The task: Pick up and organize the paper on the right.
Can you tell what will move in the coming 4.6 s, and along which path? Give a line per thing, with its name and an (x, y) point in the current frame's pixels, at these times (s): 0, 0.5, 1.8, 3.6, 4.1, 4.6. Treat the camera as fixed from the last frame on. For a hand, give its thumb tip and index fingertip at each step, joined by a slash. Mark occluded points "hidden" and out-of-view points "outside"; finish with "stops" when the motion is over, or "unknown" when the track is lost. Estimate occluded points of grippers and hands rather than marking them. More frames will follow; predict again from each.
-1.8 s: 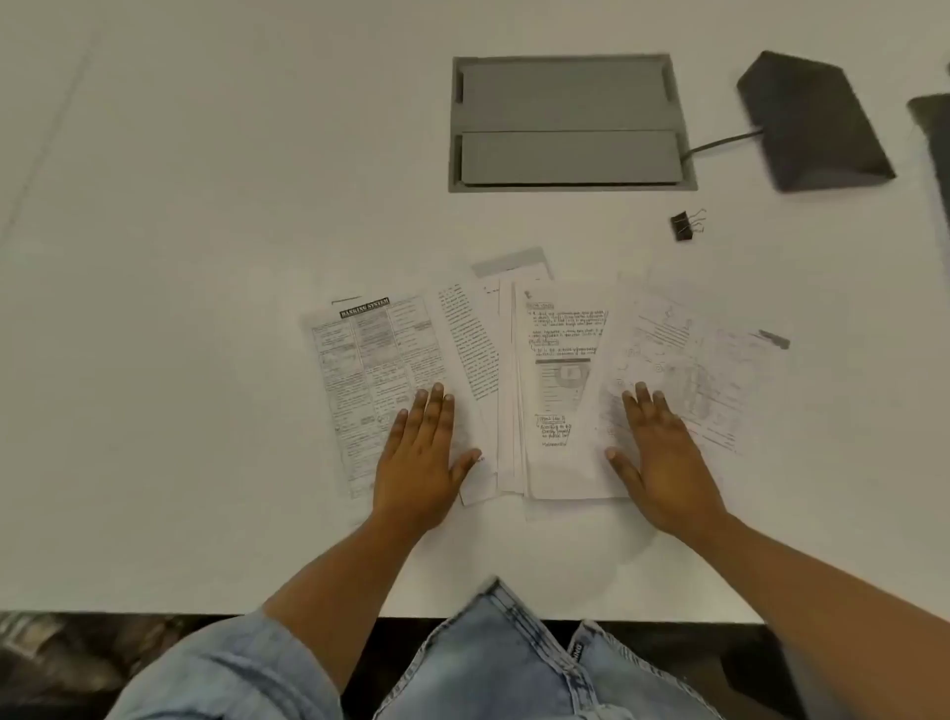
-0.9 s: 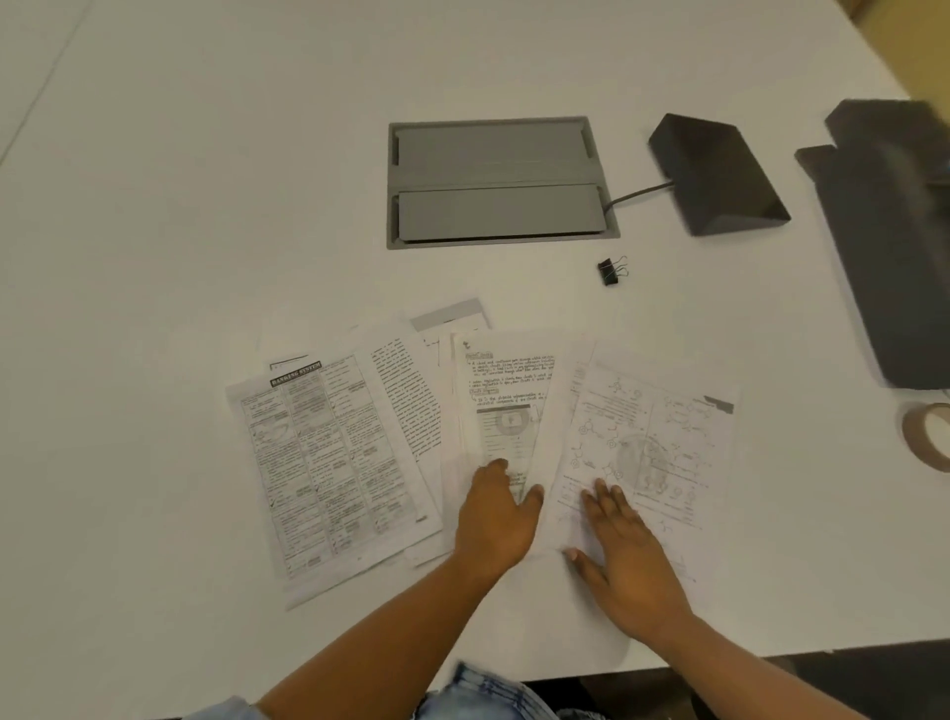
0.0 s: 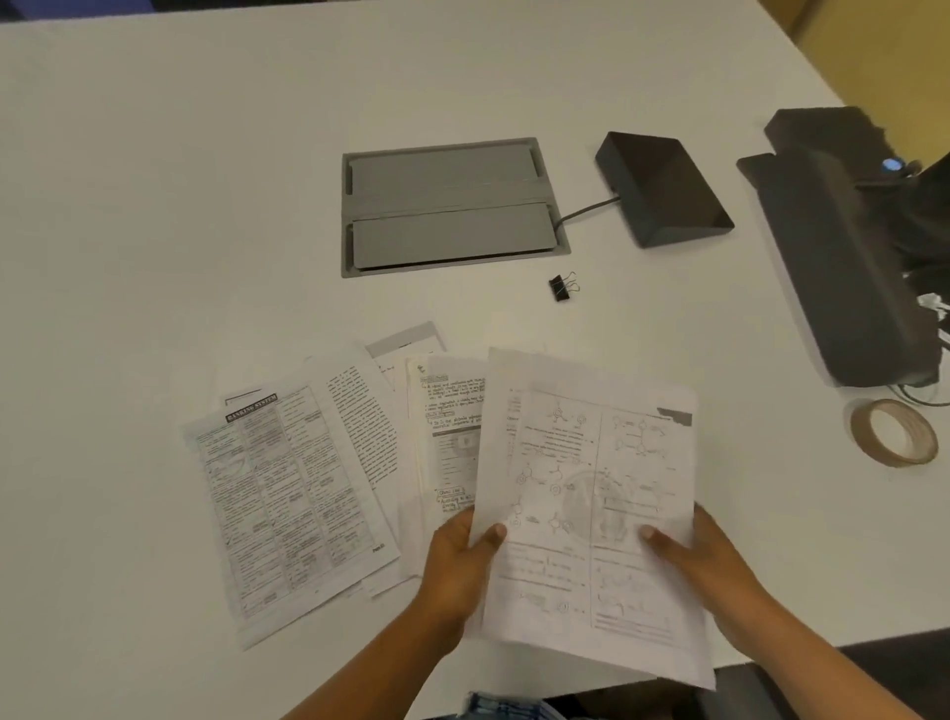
chemistry diagram sheets: (594, 512) (553, 525) (562, 493) (527, 507) (515, 501) (534, 390)
"Banking System" printed sheets: (285, 502) (285, 502) (341, 468) (232, 509) (146, 428) (368, 455)
left hand: (499, 520)/(504, 501) (435, 518)/(445, 514) (339, 507)/(285, 499) (161, 559)/(169, 546) (28, 516)/(52, 491) (264, 503)/(285, 478)
right hand: (637, 522)/(647, 492) (600, 545)/(597, 525) (595, 526)/(611, 512) (571, 528)/(573, 509) (565, 518)/(564, 504) (495, 500)/(476, 504)

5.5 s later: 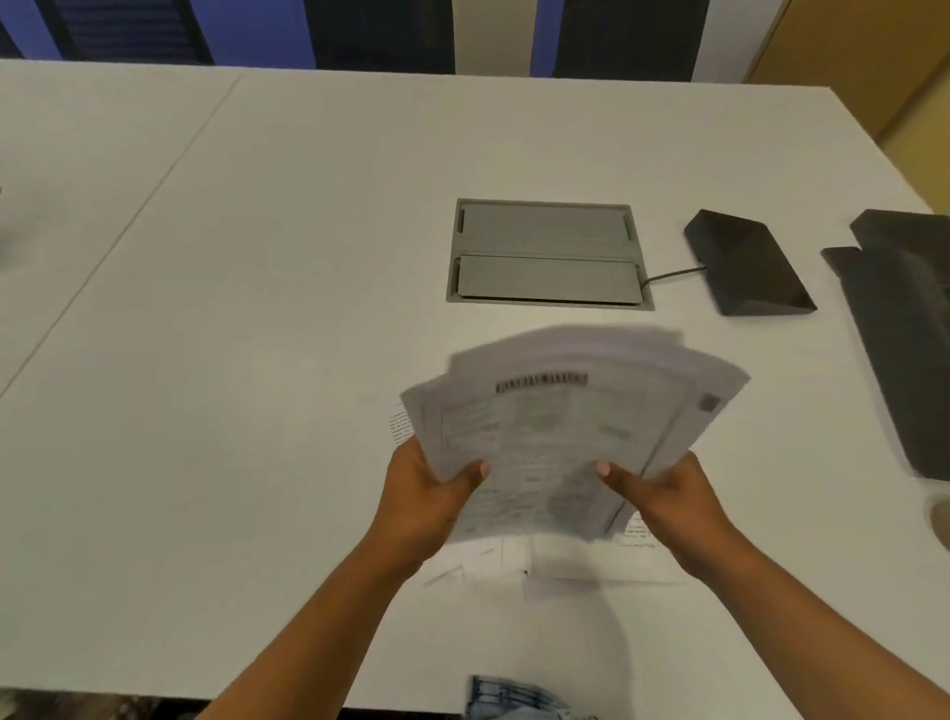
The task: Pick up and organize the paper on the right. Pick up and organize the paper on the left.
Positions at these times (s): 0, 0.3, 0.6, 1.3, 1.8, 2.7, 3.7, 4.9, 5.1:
"Banking System" printed sheets: (549, 442) (544, 463) (554, 469) (519, 470) (441, 504) (423, 501) (435, 483) (428, 391) hidden
handwritten notes sheets: (631, 531) (631, 531) (631, 531) (631, 531) (600, 469) (637, 478) (626, 428) (556, 390) (540, 434)
left hand: (484, 462)/(478, 427) (502, 469)/(497, 436) (503, 467)/(491, 429) (475, 474)/(477, 462) (403, 509)/(405, 502) (388, 505)/(387, 499) (401, 484)/(400, 477) (496, 451)/(487, 422) (496, 459)/(491, 433)
right hand: (600, 463)/(600, 430) (585, 485)/(592, 441) (604, 482)/(602, 451) (609, 484)/(582, 486) (619, 557)/(685, 545) (696, 561)/(696, 555) (683, 559)/(674, 529) (588, 462)/(601, 426) (581, 478)/(589, 446)

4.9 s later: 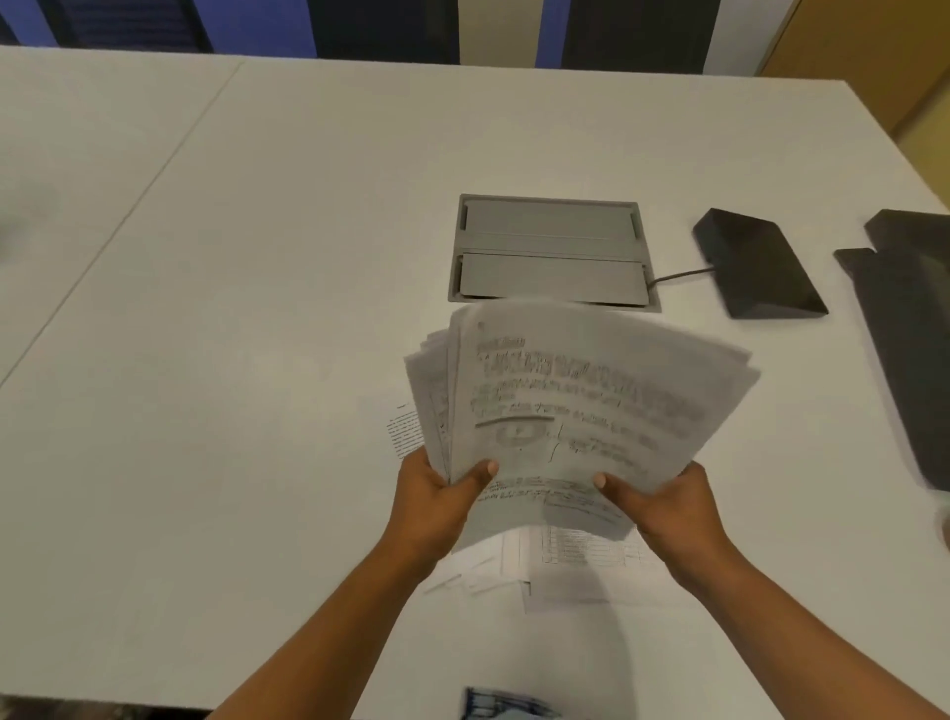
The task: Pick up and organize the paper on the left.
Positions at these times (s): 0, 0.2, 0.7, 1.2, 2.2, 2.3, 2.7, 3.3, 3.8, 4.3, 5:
handwritten notes sheets: (564, 423) (545, 467) (472, 496) (449, 537) (426, 545) (424, 546) (410, 539) (406, 537) (392, 534) (353, 466) hidden
sheets with a full-page table: (582, 552) (582, 552) (614, 481) (596, 484) (592, 487) (582, 489) (580, 485) (608, 488) (637, 444) (492, 514) (504, 472)
left hand: (497, 464)/(488, 434) (497, 472)/(493, 444) (411, 459)/(416, 449) (390, 490)/(392, 480) (366, 538)/(374, 528) (366, 541)/(374, 530) (356, 538)/(362, 525) (354, 537)/(360, 526) (344, 529)/(351, 518) (383, 490)/(416, 487) (443, 486)/(441, 465)
right hand: (593, 477)/(607, 440) (585, 493)/(594, 460) (624, 535)/(663, 518) (600, 514)/(640, 506) (595, 549)/(670, 546) (591, 556)/(660, 540) (621, 539)/(652, 534) (673, 537)/(675, 541) (694, 510)/(692, 496) (578, 524)/(577, 509) (558, 512)/(556, 480)

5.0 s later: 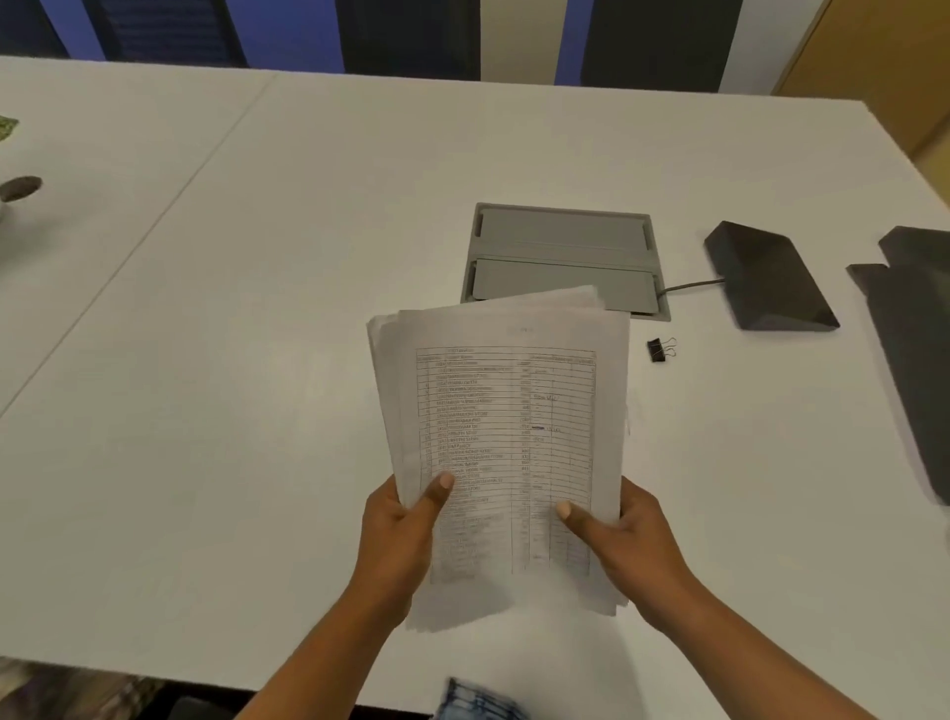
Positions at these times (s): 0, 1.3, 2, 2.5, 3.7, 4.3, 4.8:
sheets with a full-page table: (508, 457) (364, 506) (383, 491) (406, 482) hidden hidden hidden
sheets with a small table: hidden (580, 469) (668, 431) (713, 392) (486, 453) (538, 471) (608, 503)
left hand: (449, 471)/(448, 452) (309, 508)/(310, 497) (331, 483)/(331, 478) (355, 476)/(358, 468) (422, 458)/(420, 439) (464, 475)/(469, 455) (497, 471)/(503, 468)
right hand: (559, 500)/(558, 470) (649, 504)/(638, 514) (747, 486)/(752, 478) (781, 467)/(775, 457) (546, 533)/(549, 490) (565, 483)/(576, 457) (661, 520)/(653, 541)

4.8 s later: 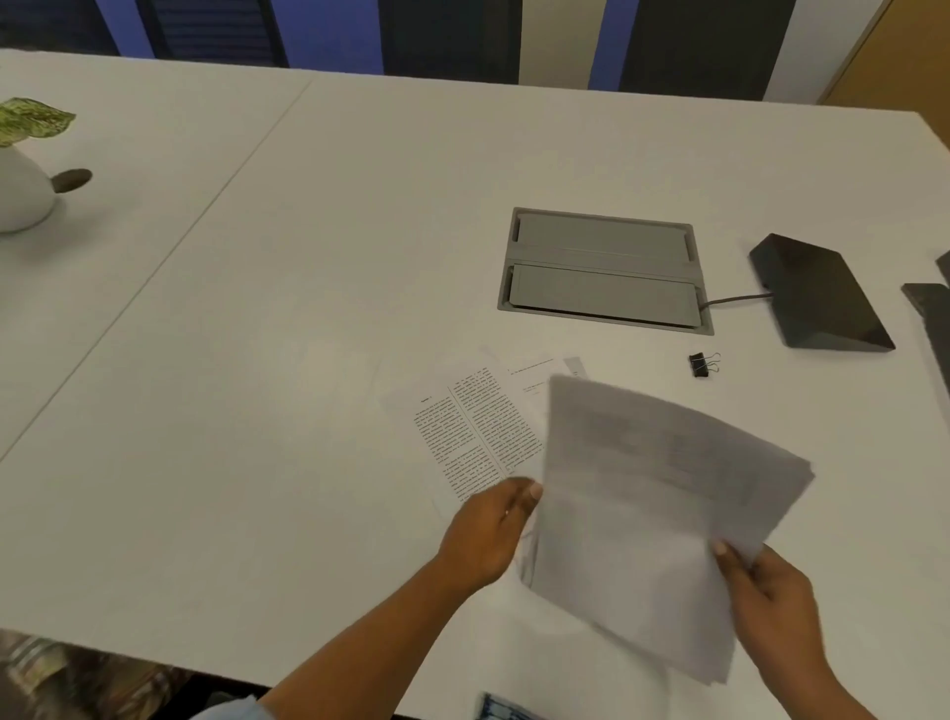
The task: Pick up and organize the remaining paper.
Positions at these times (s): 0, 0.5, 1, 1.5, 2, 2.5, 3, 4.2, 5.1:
sheets with a small table: (653, 523) (730, 531) (730, 521) (733, 519) (735, 517) (735, 517) (737, 521) (778, 495) (735, 425)
white two-column text sheets: (475, 438) (461, 449) (461, 451) (461, 447) (510, 487) (512, 487) (519, 488) (531, 399) (612, 457)
left hand: (545, 485)/(547, 481) (463, 520)/(432, 498) (455, 508)/(390, 486) (438, 494)/(390, 483) (472, 535)/(435, 521) (477, 534)/(432, 523) (483, 535)/(461, 533) (461, 461)/(458, 466) (549, 468)/(537, 445)
right hand: (714, 546)/(707, 568) (772, 560)/(755, 561) (778, 560)/(772, 555) (786, 566)/(778, 558) (790, 559)/(779, 554) (785, 558)/(780, 563) (787, 560)/(778, 557) (829, 532)/(817, 532) (701, 469)/(677, 458)

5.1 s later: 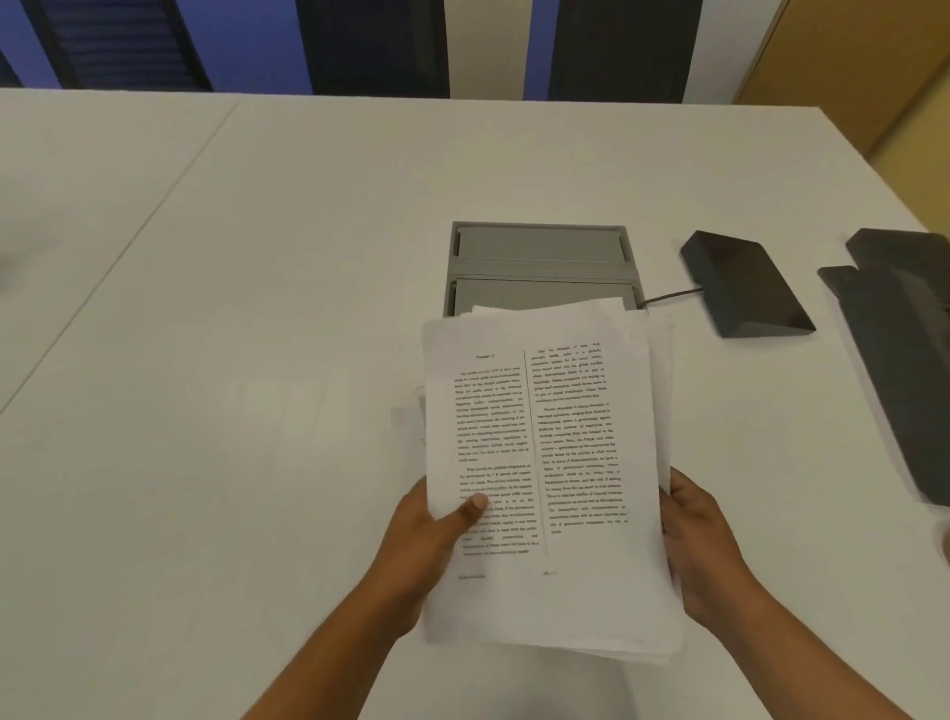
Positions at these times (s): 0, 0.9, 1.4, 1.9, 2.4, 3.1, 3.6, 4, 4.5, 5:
white two-column text sheets: (543, 478) (641, 522) (641, 527) (660, 529) (673, 523) hidden hidden hidden hidden hidden
gray two-column text sheets: hidden (479, 488) (474, 496) (477, 499) (446, 485) (534, 464) (535, 483) (568, 419) (552, 436) (556, 412)
left hand: (488, 494)/(478, 469) (466, 556)/(424, 507) (453, 563)/(370, 543) (448, 561)/(395, 545) (383, 543)/(386, 539) (432, 538)/(447, 513) (476, 499)/(473, 470) (507, 457)/(486, 411) (487, 387)/(520, 389) (512, 420)/(509, 386)
right hand: (636, 476)/(614, 467) (724, 549)/(711, 529) (720, 553)/(709, 530) (744, 560)/(734, 547) (759, 555)/(750, 535) (621, 497)/(606, 482) (636, 469)/(600, 470) (598, 438)/(602, 404) (597, 436)/(605, 400) (577, 432)/(591, 396)

